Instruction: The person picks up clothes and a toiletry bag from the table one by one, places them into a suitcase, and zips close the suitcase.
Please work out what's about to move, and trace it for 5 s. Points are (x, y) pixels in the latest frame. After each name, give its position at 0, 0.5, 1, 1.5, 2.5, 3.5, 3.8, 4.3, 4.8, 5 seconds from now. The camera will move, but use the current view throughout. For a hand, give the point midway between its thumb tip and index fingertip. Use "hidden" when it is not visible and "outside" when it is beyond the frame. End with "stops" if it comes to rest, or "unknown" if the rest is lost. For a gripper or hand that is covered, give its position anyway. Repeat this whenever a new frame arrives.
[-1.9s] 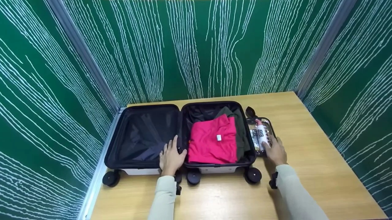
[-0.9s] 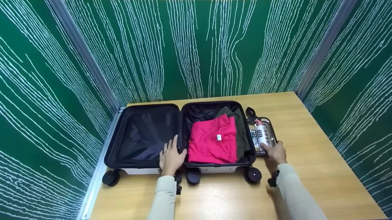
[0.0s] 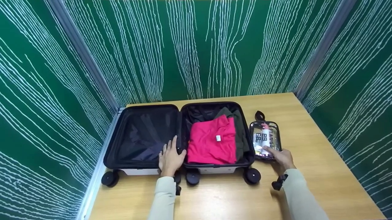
clear toiletry bag with black trim: (265, 141) (269, 141) (269, 141) (269, 142) (270, 139) (266, 126) (263, 124) (256, 122) (249, 122) (247, 122)
right hand: (275, 148) (278, 147) (281, 147) (282, 148) (282, 145) (282, 134) (279, 131) (273, 129) (266, 129) (264, 129)

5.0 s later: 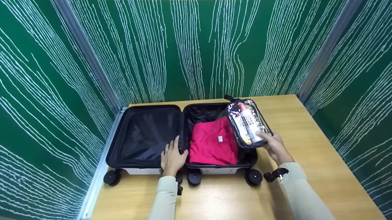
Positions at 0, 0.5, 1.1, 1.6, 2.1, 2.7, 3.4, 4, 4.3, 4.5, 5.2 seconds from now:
clear toiletry bag with black trim: (249, 123) (245, 123) (239, 125) (232, 128) (228, 130) (225, 130) (221, 131) (221, 134) stops
right hand: (267, 130) (263, 130) (258, 130) (252, 132) (248, 133) (243, 132) (238, 133) (237, 136) (237, 138) (239, 139) (243, 137)

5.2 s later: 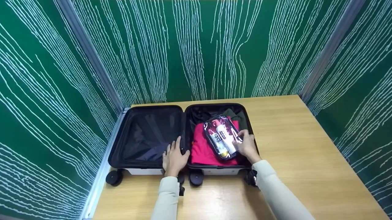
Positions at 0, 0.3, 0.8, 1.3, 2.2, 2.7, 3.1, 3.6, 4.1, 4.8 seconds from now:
left hand: (192, 142) (192, 142) (192, 142) (192, 142) (192, 142) (192, 142) (184, 145) (143, 155) (140, 164) (141, 163)
right hand: (245, 138) (243, 140) (243, 140) (242, 142) (261, 140) (259, 145) (259, 149) (259, 151) stops

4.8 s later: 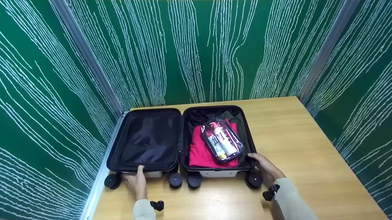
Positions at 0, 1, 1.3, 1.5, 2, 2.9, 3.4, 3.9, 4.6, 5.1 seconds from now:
white hard-shell suitcase with black lining: (181, 141) (181, 141) (181, 141) (181, 141) (182, 140) (182, 135) (183, 133) (186, 131) (189, 130) (191, 130)
left hand: (139, 166) (138, 164) (137, 164) (137, 163) (136, 157) (143, 143) (152, 136) (165, 132) (172, 130) (178, 129)

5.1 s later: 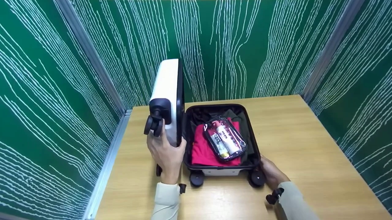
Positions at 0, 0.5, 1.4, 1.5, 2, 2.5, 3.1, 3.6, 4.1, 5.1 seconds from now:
white hard-shell suitcase with black lining: (194, 128) (199, 127) (213, 125) (215, 126) (218, 132) stops
left hand: (181, 127) (191, 129) (230, 136) (233, 137) (246, 148) (248, 149) (248, 152) (248, 153) (248, 161) (204, 138)

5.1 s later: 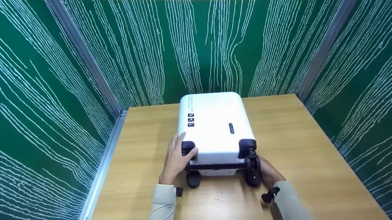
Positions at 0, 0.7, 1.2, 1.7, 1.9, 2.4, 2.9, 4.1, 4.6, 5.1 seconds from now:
left hand: (200, 139) (196, 143) (196, 143) (196, 143) (195, 142) (185, 140) (187, 152) (184, 157) (183, 159) (181, 156)
right hand: (253, 153) (260, 133) (241, 140) (250, 137) (250, 137) (250, 138) (250, 137) (243, 142) stops

